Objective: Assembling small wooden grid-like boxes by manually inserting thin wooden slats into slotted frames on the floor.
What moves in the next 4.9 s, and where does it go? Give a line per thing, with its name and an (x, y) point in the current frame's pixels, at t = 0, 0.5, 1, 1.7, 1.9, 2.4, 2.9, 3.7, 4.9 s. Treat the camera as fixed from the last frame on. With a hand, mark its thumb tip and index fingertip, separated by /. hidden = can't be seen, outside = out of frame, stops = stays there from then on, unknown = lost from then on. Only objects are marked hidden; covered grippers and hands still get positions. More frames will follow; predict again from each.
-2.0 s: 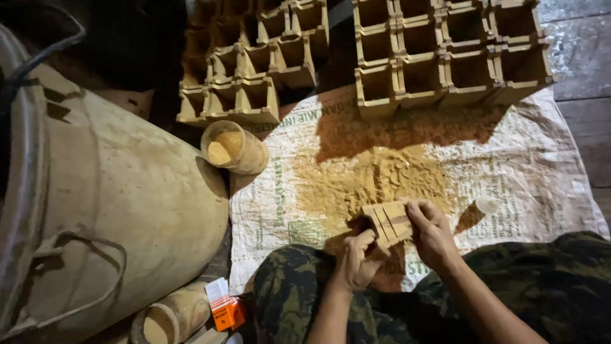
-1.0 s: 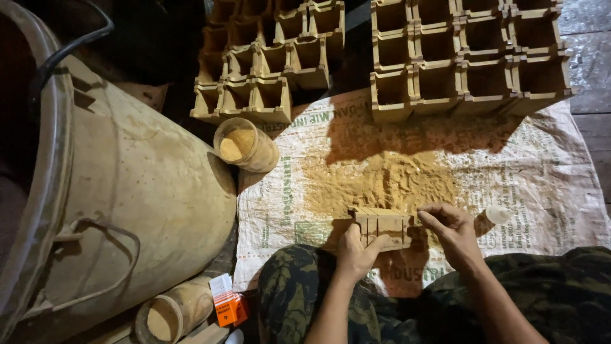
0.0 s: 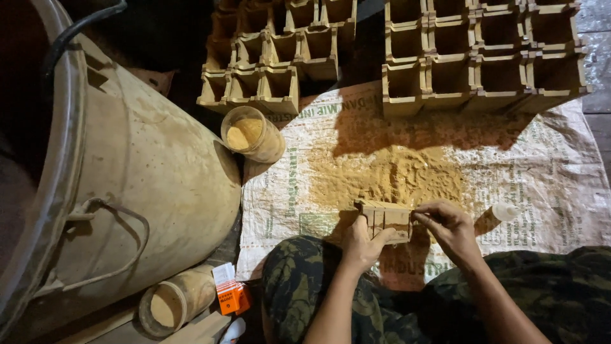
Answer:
left hand: (390, 235)/(373, 233) (388, 235)/(372, 231) (386, 235)/(373, 229) (388, 233)/(371, 234) (388, 232)/(370, 232) (384, 231)/(367, 233) (397, 245)/(371, 233) (380, 245)/(369, 229) (381, 243)/(370, 231)
right hand: (415, 216)/(416, 208) (409, 218)/(411, 206) (413, 215)/(415, 202) (404, 219)/(409, 202) (408, 212)/(411, 200) (417, 200)/(415, 194) (428, 203)/(432, 204) (382, 230)/(382, 206) (386, 227)/(388, 212)

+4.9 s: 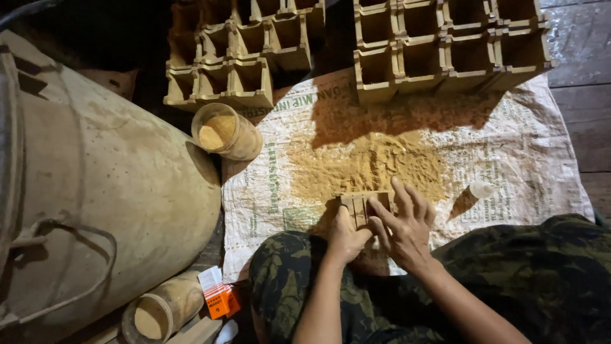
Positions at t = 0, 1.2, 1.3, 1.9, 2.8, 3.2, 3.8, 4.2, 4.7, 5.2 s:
left hand: (367, 232)/(356, 221) (379, 234)/(357, 221) (381, 234)/(358, 220) (368, 231)/(357, 222) (380, 234)/(357, 221) (379, 233)/(356, 221) (365, 232)/(355, 221) (375, 232)/(356, 221) stops
right hand: (371, 215)/(371, 201) (406, 177)/(408, 170) (401, 175)/(403, 164) (374, 204)/(377, 200) (411, 170)/(408, 160) (386, 178)/(387, 175) (372, 192)/(370, 186) (373, 178)/(371, 174) (393, 168)/(391, 157) (385, 164)/(380, 158)

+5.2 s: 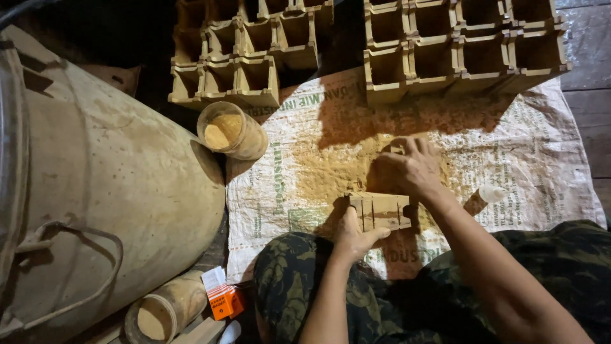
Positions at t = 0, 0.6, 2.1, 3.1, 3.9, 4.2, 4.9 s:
left hand: (385, 236)/(362, 224) (375, 235)/(368, 221) (373, 236)/(367, 219) (382, 232)/(375, 222) (387, 232)/(362, 220) stops
right hand: (392, 166)/(387, 160) (366, 204)/(370, 198) (360, 205)/(362, 198) (360, 192)/(358, 179) (410, 190)/(411, 191) (404, 195)/(405, 188) (395, 190)/(392, 181)

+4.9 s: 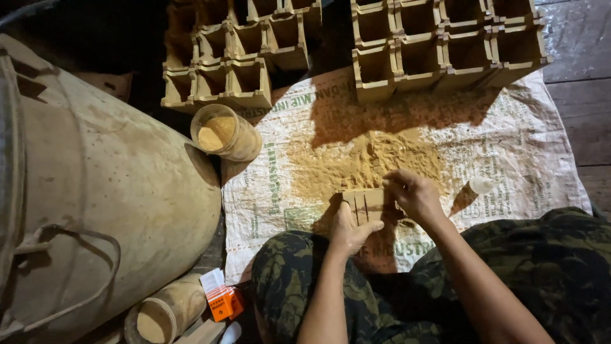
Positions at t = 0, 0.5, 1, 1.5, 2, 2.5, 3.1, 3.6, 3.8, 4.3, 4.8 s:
left hand: (381, 229)/(356, 219) (364, 230)/(356, 219) (382, 229)/(363, 221) (383, 230)/(360, 220) (367, 229)/(356, 220) (366, 228)/(357, 220) (381, 229)/(357, 221) stops
right hand: (388, 187)/(385, 178) (369, 191)/(369, 181) (364, 177)/(365, 173) (395, 180)/(399, 177) (369, 188)/(368, 184) (362, 193)/(359, 183) (402, 189)/(400, 180) (401, 191)/(403, 192) (398, 191)/(401, 185) (392, 195)/(396, 175) (402, 182)/(404, 185)

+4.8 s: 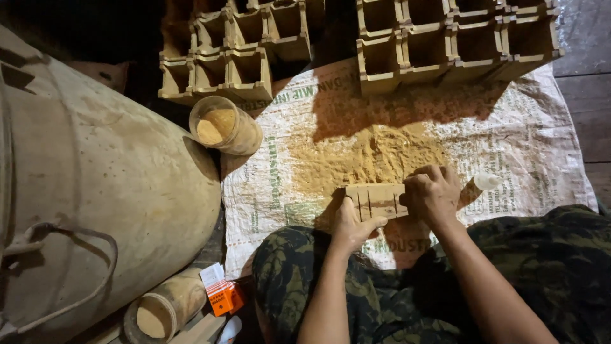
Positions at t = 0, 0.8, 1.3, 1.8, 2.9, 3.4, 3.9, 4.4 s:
left hand: (385, 225)/(360, 216) (369, 226)/(359, 215) (385, 224)/(359, 219) (365, 225)/(355, 219) (383, 227)/(361, 217) (364, 227)/(356, 217) (364, 227)/(360, 213) (386, 224)/(362, 216)
right hand: (406, 179)/(407, 182) (375, 197)/(380, 190) (409, 180)/(408, 178) (369, 195)/(374, 192) (408, 181)/(407, 176) (373, 187)/(372, 186) (362, 178)/(362, 168) (411, 181)/(407, 177)

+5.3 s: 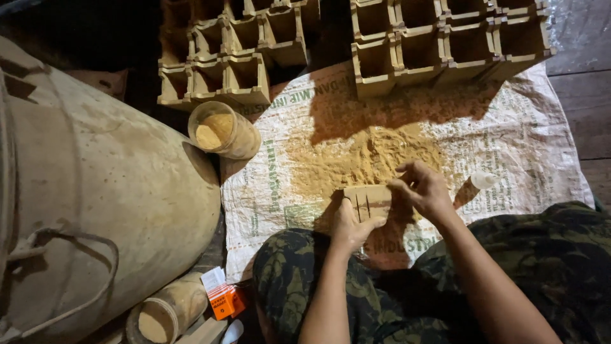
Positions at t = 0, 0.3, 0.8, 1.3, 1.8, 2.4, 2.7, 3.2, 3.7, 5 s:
small white glue bottle: (480, 182) (480, 182) (480, 182) (480, 182) (480, 182) (483, 185) (478, 185) (383, 222) (368, 223) (362, 226)
left hand: (385, 226)/(359, 215) (387, 224)/(362, 214) (381, 225)/(356, 216) (378, 226)/(357, 216) (379, 226)/(359, 218) (384, 220)/(360, 208) (348, 203)/(352, 210) (322, 205)/(352, 231) (318, 207)/(356, 224) (316, 204)/(350, 224)
right hand: (391, 186)/(396, 173) (408, 175)/(406, 167) (402, 179)/(406, 178) (382, 182)/(383, 176) (380, 179)/(380, 170) (465, 183)/(499, 174) (473, 186)/(469, 192) (382, 224)/(382, 213) (375, 222)/(370, 216) (367, 222)/(359, 220)

